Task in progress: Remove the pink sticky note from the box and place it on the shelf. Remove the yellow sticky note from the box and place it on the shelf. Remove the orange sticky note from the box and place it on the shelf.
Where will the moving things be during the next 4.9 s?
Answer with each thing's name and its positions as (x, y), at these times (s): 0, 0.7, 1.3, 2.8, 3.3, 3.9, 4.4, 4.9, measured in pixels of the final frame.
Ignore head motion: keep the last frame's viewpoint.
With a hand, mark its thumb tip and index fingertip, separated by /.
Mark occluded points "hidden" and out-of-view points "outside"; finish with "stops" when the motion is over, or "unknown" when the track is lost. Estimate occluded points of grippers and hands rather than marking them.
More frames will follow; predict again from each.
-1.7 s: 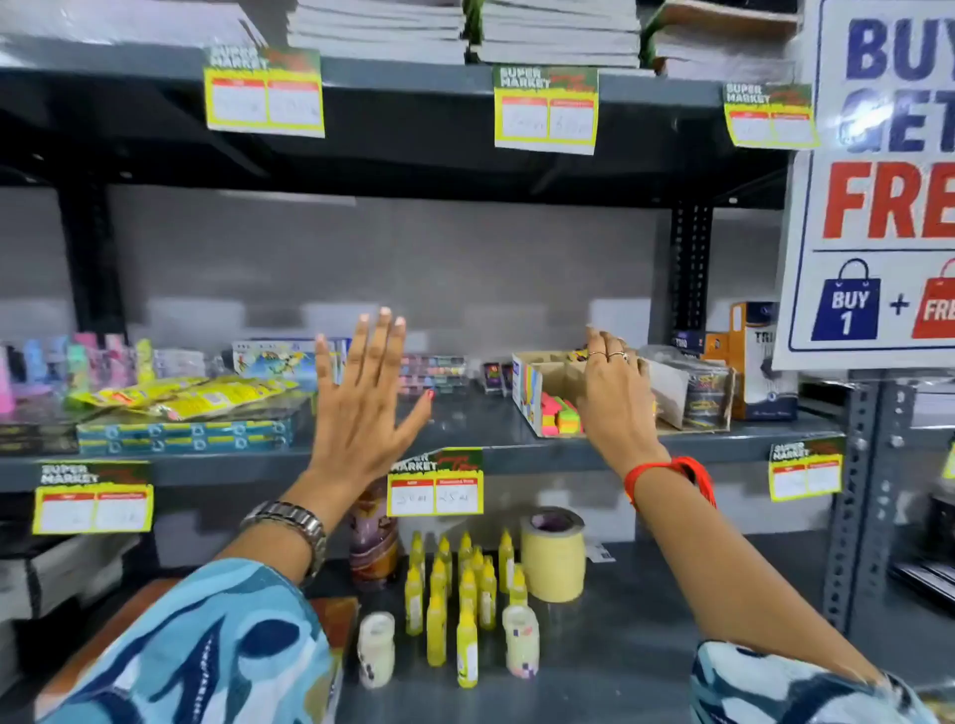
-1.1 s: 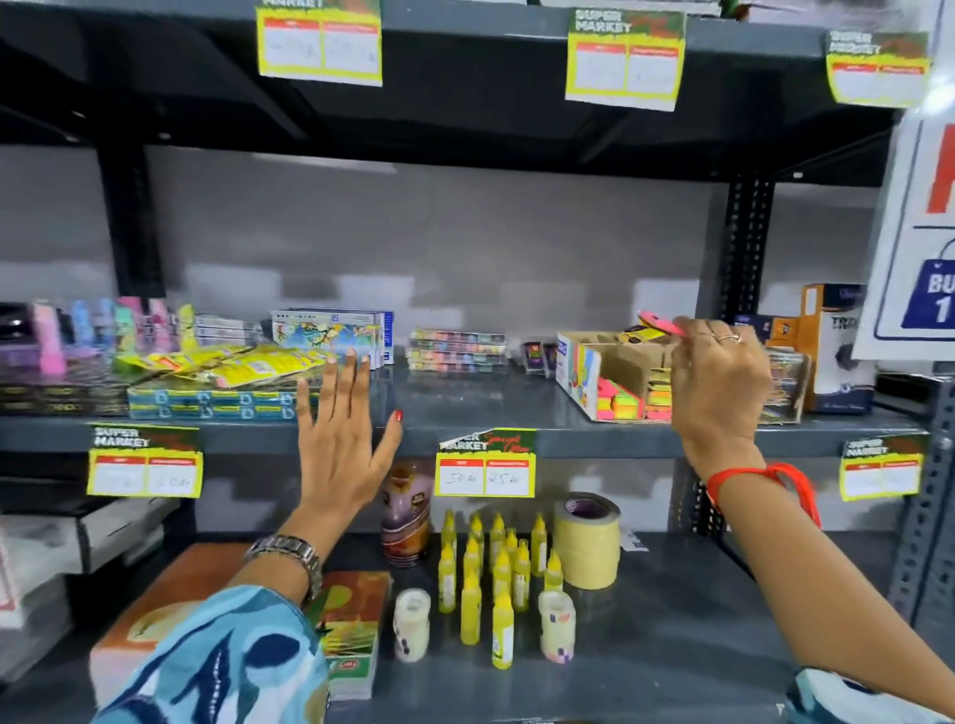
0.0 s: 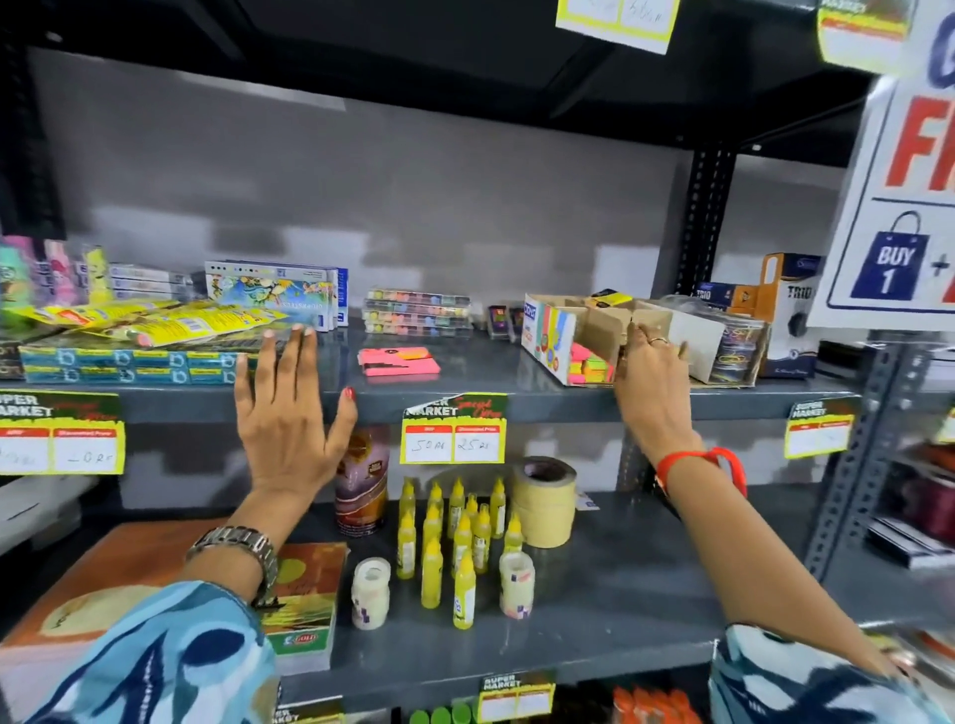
yellow sticky note pad: (647, 337) (646, 330) (455, 346) (460, 353) stops
orange sticky note pad: hidden hidden (650, 350) (472, 375) (487, 375) stops
yellow sticky note pad: hidden hidden hidden (643, 356) (632, 355) (523, 254) (459, 344) (457, 345)
orange sticky note pad: hidden hidden hidden hidden hidden (654, 366) (654, 366) (630, 370)
right hand: (639, 366)/(637, 331) (634, 341)/(652, 334) (487, 339)/(480, 332) (509, 388)/(474, 357) (653, 375)/(645, 347) (567, 277)/(547, 253) (493, 324)/(471, 317) (652, 392)/(640, 372)

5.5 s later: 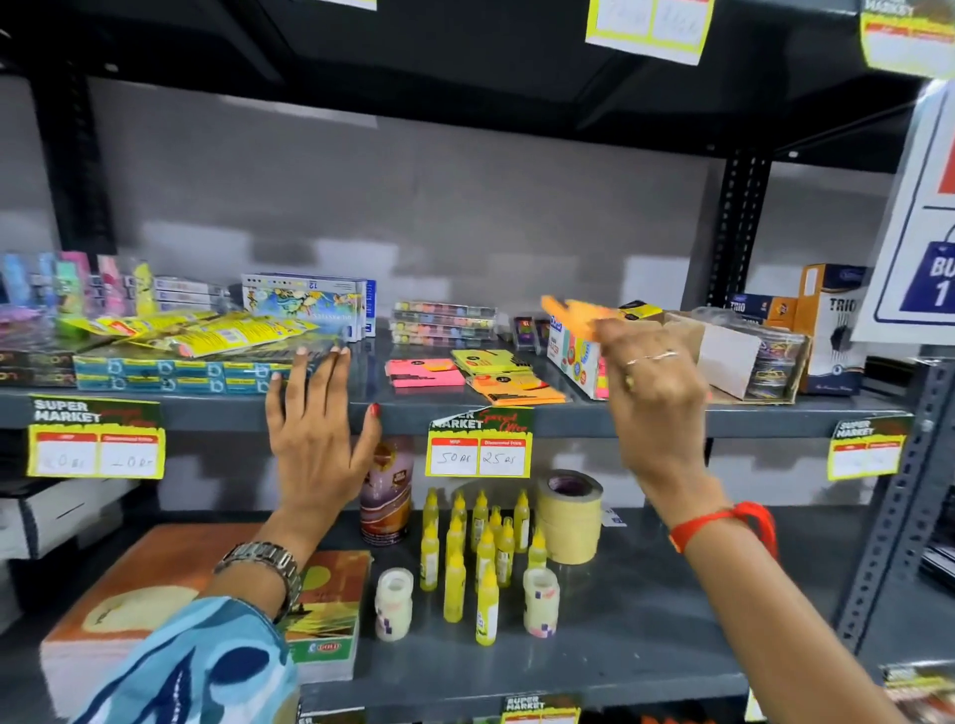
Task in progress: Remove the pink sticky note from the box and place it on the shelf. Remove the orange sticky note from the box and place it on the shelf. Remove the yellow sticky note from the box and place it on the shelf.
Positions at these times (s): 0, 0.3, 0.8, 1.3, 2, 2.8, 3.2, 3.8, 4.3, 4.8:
pink sticky note pad: (425, 372) (425, 372) (425, 372) (425, 372) (425, 372) (391, 366) (377, 341) (612, 294) (677, 381) (672, 388)
orange sticky note pad: (582, 315) (508, 379) (522, 382) stops
pink sticky note pad: hidden (671, 386) (660, 387) (619, 295) (399, 363) (378, 360) (361, 334) (609, 287) (680, 375) (672, 379)
right hand: (619, 344)/(605, 321) (532, 401)/(506, 377) (683, 422)/(661, 384) (659, 325)/(658, 297) (411, 344)/(440, 344) (376, 369)/(417, 357) (368, 332)/(415, 331) (604, 283)/(636, 296) (649, 367)/(673, 357) (691, 334)/(706, 340)

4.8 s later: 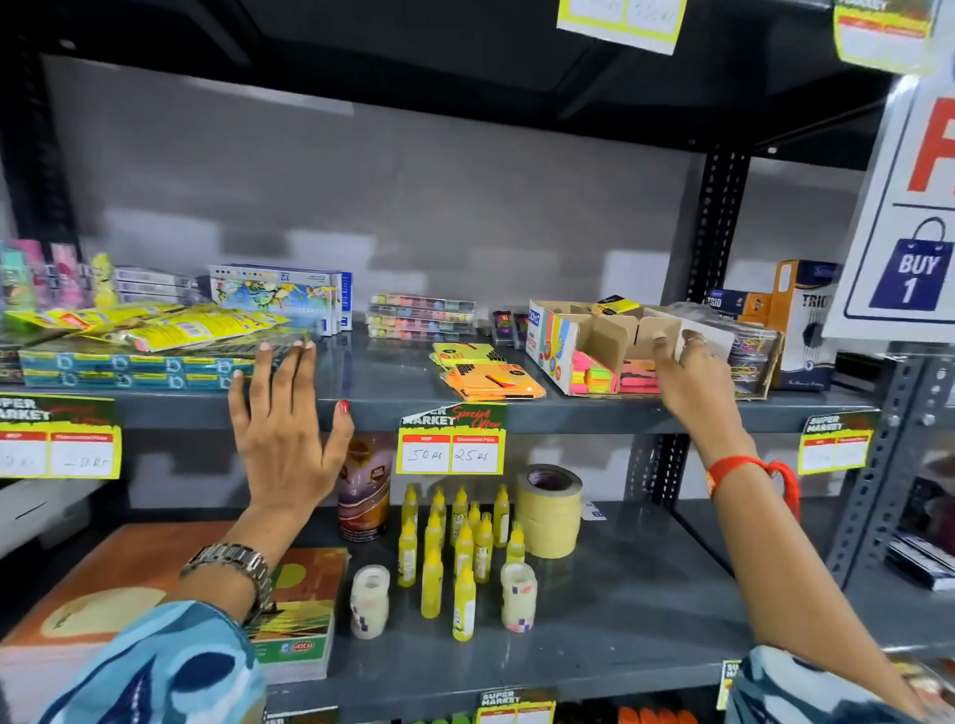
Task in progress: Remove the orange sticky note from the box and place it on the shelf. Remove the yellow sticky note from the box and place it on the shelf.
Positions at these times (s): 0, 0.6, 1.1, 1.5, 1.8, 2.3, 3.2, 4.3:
orange sticky note pad: (495, 387) (467, 381) (475, 362) (622, 304) (660, 355) (655, 362) (648, 375) (648, 375)
yellow sticky note pad: (463, 351) (463, 351) (463, 351) (463, 351) (463, 351) (463, 351) (447, 353) (656, 329)
orange sticky note pad: (495, 378) (470, 375) (481, 353) (630, 296) (665, 350) (643, 365) stops
left hand: (337, 392)/(299, 343) (340, 397)/(300, 346) (342, 393)/(302, 344) (339, 392)/(298, 348) (353, 397)/(307, 349) (349, 397)/(310, 350) (350, 398)/(319, 354) (452, 367)/(425, 313)
right hand: (665, 330)/(681, 336) (455, 381)/(490, 367) (465, 370)/(487, 358) (612, 305)/(634, 315) (640, 348)/(661, 352) (645, 314)/(680, 303) (427, 359)/(461, 342) (623, 323)/(656, 360)

